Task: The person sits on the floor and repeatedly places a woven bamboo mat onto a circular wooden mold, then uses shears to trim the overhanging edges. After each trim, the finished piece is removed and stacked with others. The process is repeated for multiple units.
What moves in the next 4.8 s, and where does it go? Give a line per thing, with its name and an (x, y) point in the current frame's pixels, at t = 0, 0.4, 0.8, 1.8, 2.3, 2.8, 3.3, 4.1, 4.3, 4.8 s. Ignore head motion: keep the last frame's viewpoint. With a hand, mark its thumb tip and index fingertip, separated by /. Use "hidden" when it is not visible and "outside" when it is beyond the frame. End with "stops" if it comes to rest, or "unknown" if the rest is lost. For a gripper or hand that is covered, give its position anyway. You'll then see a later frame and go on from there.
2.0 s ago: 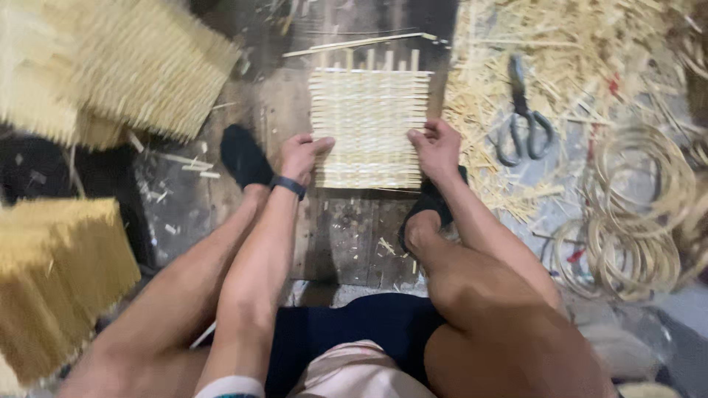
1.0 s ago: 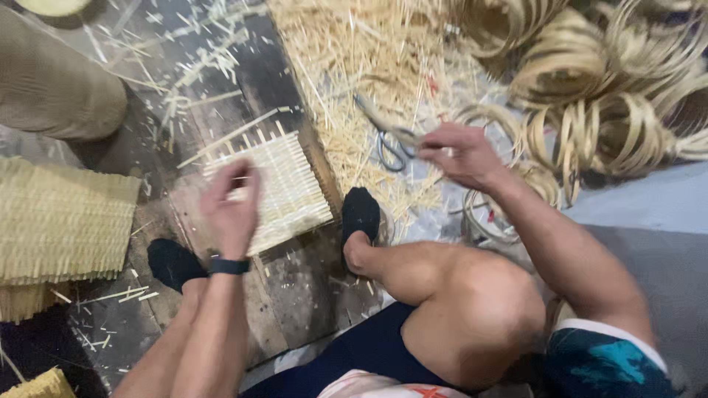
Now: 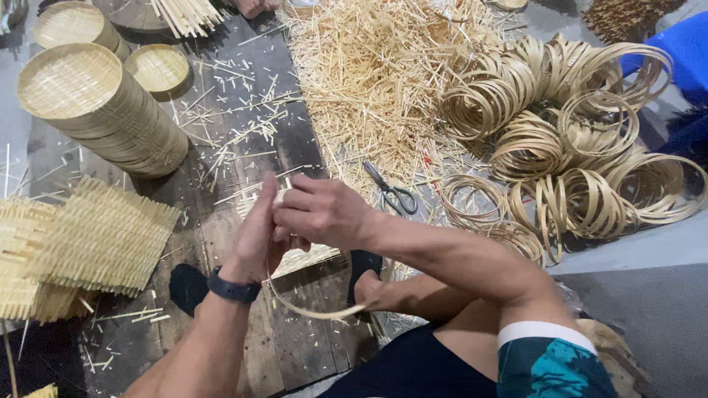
woven bamboo mat: (297, 254) (297, 254) (297, 254) (297, 254) (297, 254) (297, 254) (297, 254) (245, 158) (247, 165) (260, 171)
thin bamboo ring: (319, 271) (280, 217) (285, 202) (288, 224) (288, 222) (291, 222) (294, 228) (288, 213) (289, 217) (295, 226)
left hand: (264, 177)/(289, 220) (218, 184)/(247, 195) (230, 178)/(237, 193) (255, 231)/(252, 227) (257, 237)/(249, 234) (259, 236)/(253, 235) (262, 238)/(256, 238) (269, 192)/(269, 194) (273, 191)/(272, 194) (280, 198)/(262, 197)
right hand: (286, 234)/(291, 222) (287, 180)/(292, 146) (315, 150)/(320, 177) (316, 206)/(318, 200) (316, 204)/(318, 201) (317, 202)/(320, 198) (320, 209)/(321, 204) (283, 225)/(275, 211) (283, 190)/(285, 190) (277, 184)/(284, 193)

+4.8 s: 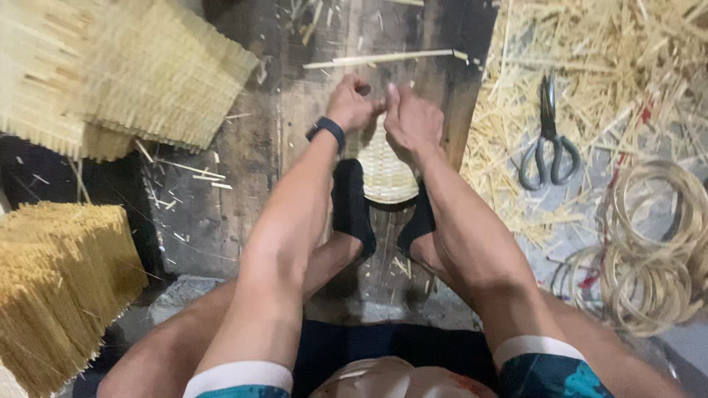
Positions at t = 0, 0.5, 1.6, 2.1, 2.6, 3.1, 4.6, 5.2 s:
woven bamboo mat: (387, 160) (384, 166) (391, 145) (464, 148) (432, 128) (427, 119) (426, 123) (438, 129)
thin bamboo ring: (392, 153) (386, 160) (400, 175) (434, 176) (422, 171) (414, 156) (421, 165) (415, 169)
round wooden mold: hidden hidden (398, 175) (433, 175) (424, 169) (415, 157) (422, 165) (416, 169)
metal shears: (549, 134) (549, 134) (549, 134) (549, 134) (530, 141) (541, 179) (472, 152) (480, 159)
left hand: (388, 100)/(365, 82) (352, 139)/(351, 143) (353, 183)/(355, 173) (324, 148)/(321, 140) (438, 200)/(411, 147) (431, 190)/(414, 137) (421, 206)/(441, 147) (414, 206)/(423, 143)
right hand: (394, 85)/(398, 96) (362, 117)/(389, 113) (380, 198)/(387, 144) (408, 203)/(415, 154) (527, 180)/(552, 167) (501, 204)/(502, 207) (477, 170)/(507, 164) (488, 169)/(507, 161)

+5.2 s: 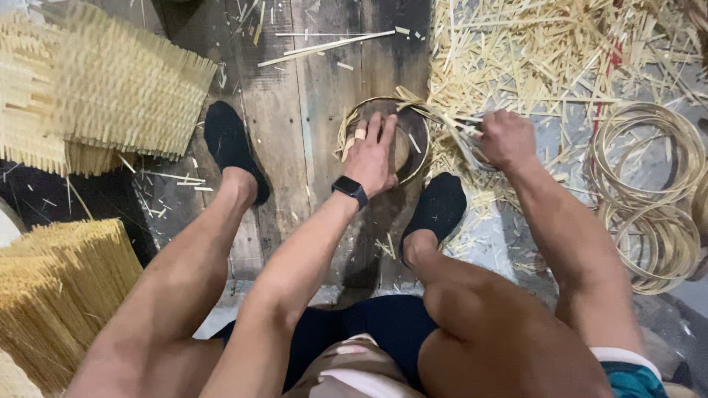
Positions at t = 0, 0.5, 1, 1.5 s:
woven bamboo mat: (400, 97) (357, 107) (364, 101) (371, 107)
metal shears: (462, 126) (453, 124) (447, 122) (436, 120)
left hand: (391, 178)/(389, 113) (401, 167)/(374, 113) (397, 160)/(368, 110) (388, 173)/(391, 116)
right hand: (470, 135)/(489, 124) (467, 134)/(489, 127) (461, 135)/(484, 126) (449, 134)/(477, 118)

